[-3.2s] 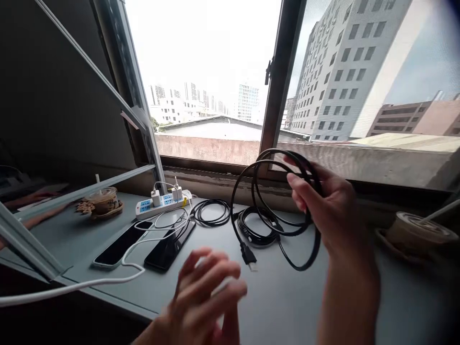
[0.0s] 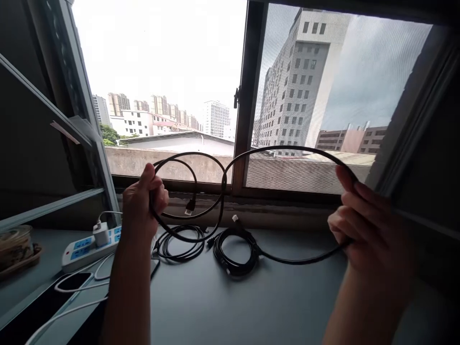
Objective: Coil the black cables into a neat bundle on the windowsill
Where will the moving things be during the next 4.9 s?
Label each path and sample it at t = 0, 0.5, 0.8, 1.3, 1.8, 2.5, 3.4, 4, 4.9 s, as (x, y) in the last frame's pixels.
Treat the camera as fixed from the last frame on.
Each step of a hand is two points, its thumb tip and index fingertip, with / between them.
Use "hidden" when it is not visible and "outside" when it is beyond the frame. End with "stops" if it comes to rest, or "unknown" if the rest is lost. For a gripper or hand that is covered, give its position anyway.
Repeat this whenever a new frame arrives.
black cable: (230, 196) (246, 197) (232, 193) (227, 201) (229, 214) (215, 204) (255, 230) (221, 226) (215, 215)
left hand: (156, 163)/(153, 192) (183, 166)/(168, 196) unknown
right hand: (359, 197)/(350, 179) (371, 182)/(352, 175) (376, 176)/(351, 175) (286, 184)/(277, 181) (247, 199)/(249, 190) (270, 190)/(270, 184) (252, 198)/(247, 185) (274, 191)/(265, 191) (222, 239)/(216, 233)

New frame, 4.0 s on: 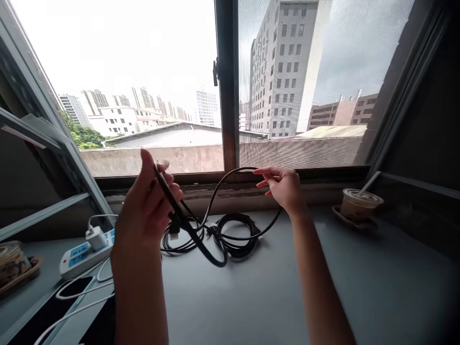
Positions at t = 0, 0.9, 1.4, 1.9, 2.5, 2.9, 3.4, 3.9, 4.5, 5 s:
black cable: (208, 216) (198, 205) (232, 181) (227, 188) (213, 187) (225, 187) (230, 222) (255, 193) (225, 185) (223, 187)
left hand: (143, 147)/(163, 174) (172, 158)/(186, 159) (105, 157)/(113, 198) unknown
right hand: (263, 172)/(255, 174) (206, 230)/(200, 224) (303, 148)/(300, 160) (357, 151)/(338, 153) (239, 181)/(228, 177) (266, 163)/(249, 161) (229, 211)/(225, 201) (260, 189)/(248, 174) (238, 172)/(242, 180) (242, 174)/(254, 190)

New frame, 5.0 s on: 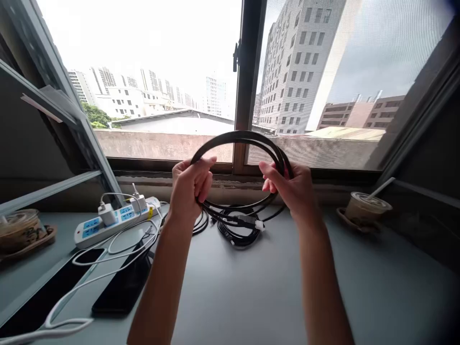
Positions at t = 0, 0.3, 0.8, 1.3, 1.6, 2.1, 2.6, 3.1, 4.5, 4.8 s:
black cable: (241, 174) (253, 177) (257, 163) (262, 153) (256, 152) (245, 166) (248, 178) (248, 182) (245, 209) (245, 208)
left hand: (219, 160)/(194, 185) (234, 167)/(228, 185) (230, 157)/(233, 169) (242, 167)/(245, 181) (257, 179)/(263, 198) (224, 154)/(221, 168) (231, 161)/(220, 179) (221, 154)/(223, 172) (242, 162)/(231, 190) (245, 166)/(226, 189)
right hand: (260, 164)/(270, 181) (277, 161)/(295, 181) (286, 155)/(295, 175) (287, 155)/(299, 184) (284, 162)/(297, 195) (265, 155)/(277, 139) (269, 160)/(279, 133) (274, 154)/(272, 145) (244, 168)/(241, 170) (252, 163)/(242, 174)

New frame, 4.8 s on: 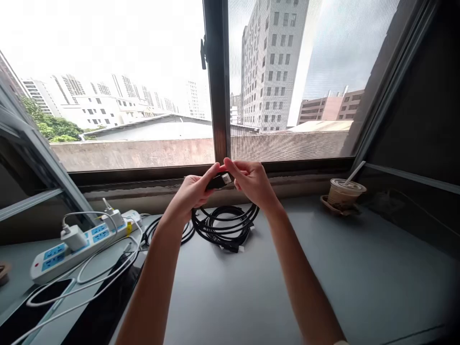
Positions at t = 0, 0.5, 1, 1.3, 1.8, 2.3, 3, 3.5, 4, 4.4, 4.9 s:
black cable: (224, 211) (226, 203) (226, 188) (217, 195) (222, 183) (220, 185) (229, 225) stops
left hand: (221, 166)/(202, 193) (219, 159)/(220, 183) (221, 170)/(209, 184) (209, 178)/(190, 186) (212, 175)/(203, 176) (201, 183)/(201, 183) (215, 224)/(214, 231) (218, 217)/(211, 228) (220, 214)/(208, 226) (209, 196)/(200, 206) (214, 189)/(207, 200)
right hand: (225, 162)/(219, 175) (227, 158)/(230, 152) (252, 149)/(253, 150) (223, 172)/(235, 171) (239, 162)/(238, 174) (233, 174)/(235, 174) (241, 215)/(242, 212) (235, 214)/(238, 207) (234, 209)/(239, 202) (235, 194)/(238, 184) (236, 169)/(230, 165)

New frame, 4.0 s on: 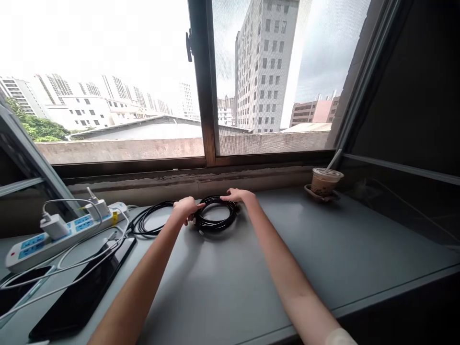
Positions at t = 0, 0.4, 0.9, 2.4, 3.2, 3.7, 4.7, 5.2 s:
black cable: (152, 220) (152, 220) (152, 220) hidden (150, 193) (174, 167) hidden hidden
left hand: (207, 203)/(195, 215) (195, 184)/(186, 195) (200, 178)/(193, 188) unknown
right hand: (221, 199)/(227, 193) (221, 183)/(225, 175) (219, 155)/(213, 151) (262, 116)/(254, 114) (232, 131)/(224, 133) (164, 176)/(176, 184) (314, 103)/(304, 96) (372, 108)/(327, 72)

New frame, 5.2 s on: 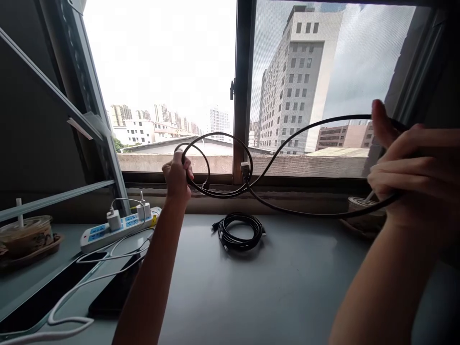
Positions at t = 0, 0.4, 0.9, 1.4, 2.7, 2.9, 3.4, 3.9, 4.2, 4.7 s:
black cable: (253, 174) (253, 187) (244, 185) (239, 215) (254, 192) (252, 182) (260, 174) (257, 154) (248, 155) (240, 171)
left hand: (184, 151)/(183, 166) (158, 150)/(154, 166) (168, 135)/(178, 171) (224, 154)/(224, 184) (235, 161)/(223, 183) (233, 161)/(222, 184) (257, 189)/(262, 211) (245, 167)/(248, 177) (228, 151)/(230, 167) (221, 156)/(226, 164)
right hand: (416, 143)/(365, 111) (435, 131)/(371, 114) (285, 158)/(280, 144) (227, 210)/(228, 202) (253, 165)/(254, 155) (255, 161)/(270, 179) (266, 154)/(291, 177) (279, 145)/(295, 170) (265, 148)/(272, 163) (249, 155)/(270, 122)

